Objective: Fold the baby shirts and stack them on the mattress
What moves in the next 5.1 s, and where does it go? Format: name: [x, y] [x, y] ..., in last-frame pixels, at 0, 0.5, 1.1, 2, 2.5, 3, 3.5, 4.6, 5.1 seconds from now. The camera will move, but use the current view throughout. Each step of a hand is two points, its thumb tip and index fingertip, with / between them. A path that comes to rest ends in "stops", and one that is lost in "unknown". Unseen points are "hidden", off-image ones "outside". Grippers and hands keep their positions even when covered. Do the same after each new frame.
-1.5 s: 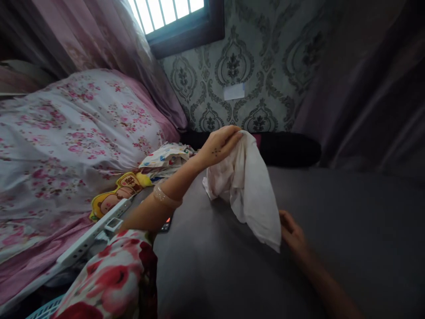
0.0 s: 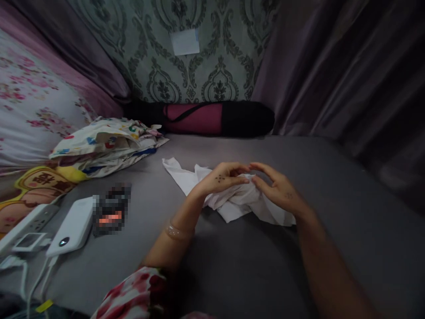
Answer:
white long-sleeved baby shirt: [238, 198] [234, 195] [236, 195] [258, 161] [237, 169] [246, 189] [257, 147] [257, 170] hidden
left hand: [249, 180]/[252, 174] [228, 174]/[226, 171] [206, 187]/[207, 186] [196, 71]/[190, 74] [184, 69]/[181, 87] [209, 107]/[199, 114] [203, 76]/[202, 92] [166, 76]/[170, 68] unknown
right hand: [255, 177]/[250, 165] [254, 174]/[254, 173] [256, 177]/[254, 176] [311, 100]/[310, 107] [343, 114]/[319, 124] [317, 132]/[302, 138] [317, 79]/[304, 93] [360, 54]/[338, 51] unknown

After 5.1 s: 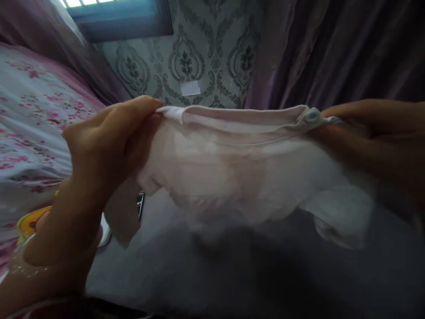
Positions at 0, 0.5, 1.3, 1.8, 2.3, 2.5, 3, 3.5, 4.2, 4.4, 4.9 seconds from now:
white long-sleeved baby shirt: [236, 170] [227, 235] [226, 207] [225, 208] [226, 204] stops
right hand: [314, 130]/[308, 124] [247, 184]/[248, 187] [241, 171]/[243, 172] [236, 168]/[238, 170] [268, 173]/[271, 185] [272, 193]/[283, 207] [287, 192]/[283, 190] [310, 204]/[301, 200] [299, 183]/[300, 183] [301, 188]/[303, 187] [284, 182]/[281, 179]

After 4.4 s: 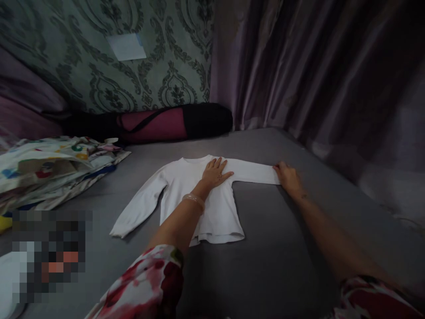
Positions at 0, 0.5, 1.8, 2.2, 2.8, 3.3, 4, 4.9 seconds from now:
left hand: [232, 174]/[226, 161] [235, 176]/[227, 160] [174, 177]/[171, 169] [126, 216]/[120, 218] unknown
right hand: [276, 168]/[277, 167] [260, 165]/[257, 161] unknown

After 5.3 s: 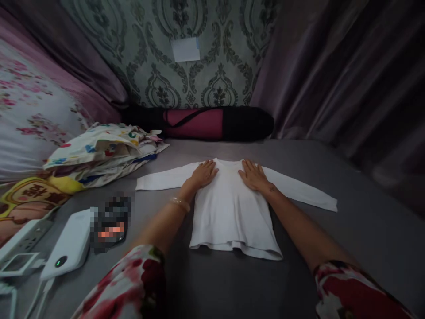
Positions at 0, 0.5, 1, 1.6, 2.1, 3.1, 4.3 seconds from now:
left hand: [217, 171]/[215, 164] [212, 175]/[209, 165] [194, 228]/[186, 236] [194, 228]/[185, 226] [188, 232]/[191, 222] [196, 187]/[194, 188] [231, 202]/[228, 190]
right hand: [240, 171]/[243, 162] [251, 169]/[251, 160] [275, 234]/[281, 245] [276, 237]/[282, 241] [281, 245]/[271, 237] [222, 207]/[221, 191] [244, 200]/[239, 190]

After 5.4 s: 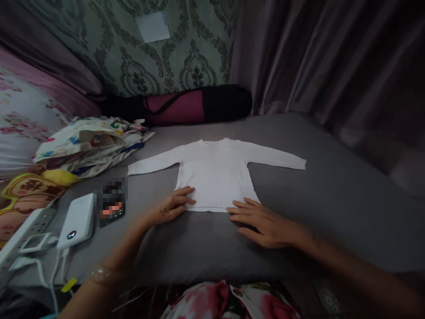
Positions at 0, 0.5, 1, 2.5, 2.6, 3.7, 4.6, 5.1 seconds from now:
left hand: [185, 206]/[195, 204] [204, 199]/[204, 182] [183, 203]/[188, 189] [249, 156]/[243, 141] [250, 156]/[244, 141] [198, 136]/[204, 145] [202, 147]/[203, 144] [200, 150]/[203, 146]
right hand: [241, 229]/[229, 220] [219, 208]/[211, 193] [249, 225]/[235, 206] [302, 146]/[305, 146] [302, 140]/[306, 138] [208, 136]/[209, 140] [222, 145]/[229, 139] [228, 146]/[238, 141]

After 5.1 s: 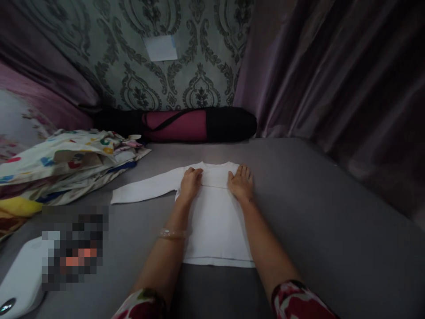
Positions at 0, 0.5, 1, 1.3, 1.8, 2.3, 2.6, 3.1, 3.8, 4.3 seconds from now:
left hand: [199, 175]/[203, 171] [196, 173]/[198, 172] [183, 167]/[183, 166] [185, 166]/[185, 166] [190, 173]/[193, 168] [203, 180]/[207, 173] [204, 180]/[207, 177] [191, 181]/[192, 174] [125, 190]/[119, 188] [127, 195]/[120, 190]
right hand: [231, 173]/[241, 166] [233, 172]/[243, 166] [197, 185]/[198, 174] [192, 183]/[195, 171] [201, 178]/[204, 168] [217, 175]/[227, 166] [230, 173]/[240, 166] [236, 171]/[247, 166] [212, 173]/[215, 162] [193, 174]/[196, 164]

